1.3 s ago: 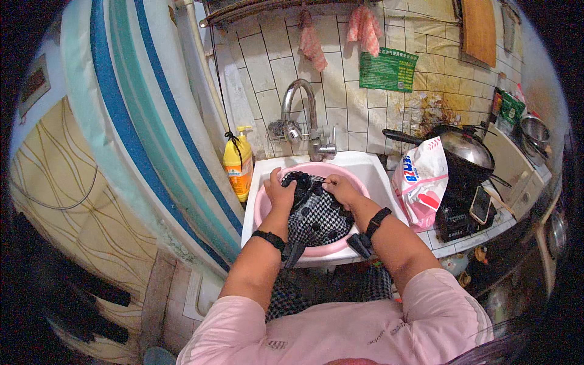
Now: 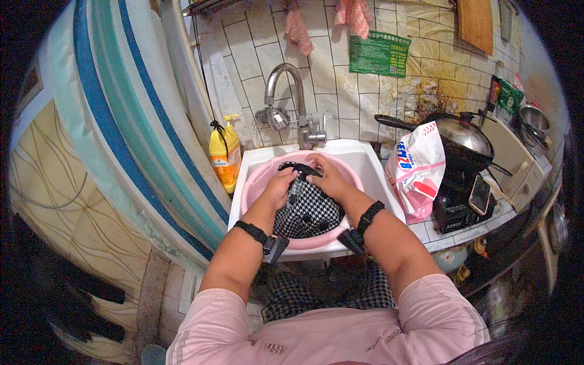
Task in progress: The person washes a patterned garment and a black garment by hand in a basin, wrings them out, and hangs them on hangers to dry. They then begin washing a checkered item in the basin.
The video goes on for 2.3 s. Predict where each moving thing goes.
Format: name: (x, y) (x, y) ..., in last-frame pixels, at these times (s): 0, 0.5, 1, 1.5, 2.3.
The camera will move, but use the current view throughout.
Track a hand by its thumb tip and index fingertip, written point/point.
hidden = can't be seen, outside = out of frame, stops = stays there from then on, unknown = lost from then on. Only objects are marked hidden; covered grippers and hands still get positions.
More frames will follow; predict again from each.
left hand: (296, 171)/(301, 170) (298, 172)/(301, 171) (297, 175)/(298, 174) (300, 182)/(300, 182) (299, 181)/(294, 176)
right hand: (305, 181)/(305, 168) (302, 184)/(309, 178) (303, 185)/(303, 179) (305, 187)/(307, 184) (304, 186)/(309, 183)

